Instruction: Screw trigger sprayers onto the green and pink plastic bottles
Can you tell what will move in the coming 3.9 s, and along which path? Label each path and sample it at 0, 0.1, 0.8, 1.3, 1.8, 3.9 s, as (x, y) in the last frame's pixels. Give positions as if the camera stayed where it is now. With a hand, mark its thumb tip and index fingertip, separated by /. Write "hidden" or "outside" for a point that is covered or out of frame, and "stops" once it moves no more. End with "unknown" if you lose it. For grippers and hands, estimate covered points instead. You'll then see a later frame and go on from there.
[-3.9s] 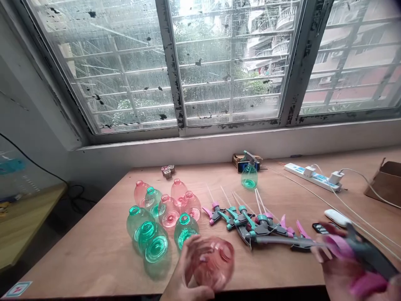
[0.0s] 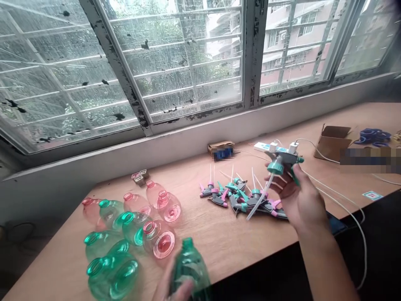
green plastic bottle: hidden hidden (151, 253) (151, 253) (151, 253) (187, 233)
teal and grey trigger sprayer: (283, 161) (267, 156) (235, 180) (235, 180) (235, 180) hidden
right hand: (288, 165)/(270, 165) (272, 158)/(259, 161) (220, 208)/(217, 193) (206, 240)/(204, 224) (207, 241)/(204, 223) unknown

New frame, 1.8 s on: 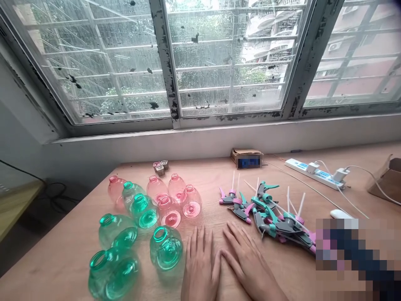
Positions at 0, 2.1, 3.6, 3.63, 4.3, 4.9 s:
green plastic bottle: (166, 247) (206, 236) (211, 238) (211, 238) (215, 237) (219, 233)
teal and grey trigger sprayer: (263, 194) hidden (249, 256) (249, 256) (254, 258) (257, 256)
left hand: (214, 252)/(211, 230) (203, 248)/(197, 225) (208, 244)/(194, 228) (208, 243)/(193, 228) (204, 241)/(194, 227) (216, 246)/(200, 226)

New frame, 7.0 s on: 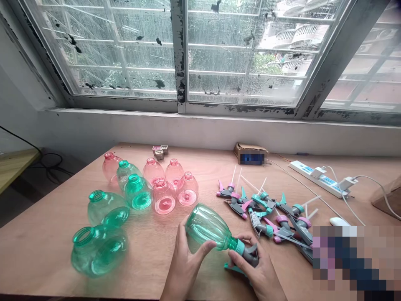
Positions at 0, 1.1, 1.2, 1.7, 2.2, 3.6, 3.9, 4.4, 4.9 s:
left hand: (210, 235)/(194, 214) (215, 241)/(194, 212) (211, 238)/(193, 212) (211, 237)/(193, 216) (211, 237)/(197, 217) (216, 244)/(199, 213) (213, 238)/(198, 213) (214, 241)/(199, 211) (209, 235)/(193, 218)

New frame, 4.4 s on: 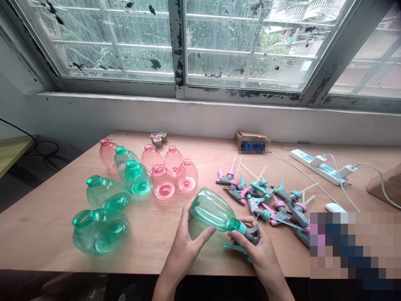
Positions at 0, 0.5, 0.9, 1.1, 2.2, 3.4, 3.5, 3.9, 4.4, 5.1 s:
left hand: (212, 224)/(198, 197) (207, 219)/(191, 203) (211, 221)/(193, 200) (211, 220)/(193, 201) (214, 227)/(195, 197) (215, 226)/(198, 197) stops
right hand: (233, 230)/(235, 225) (229, 234)/(230, 225) (229, 237)/(231, 227) (233, 231)/(229, 227) stops

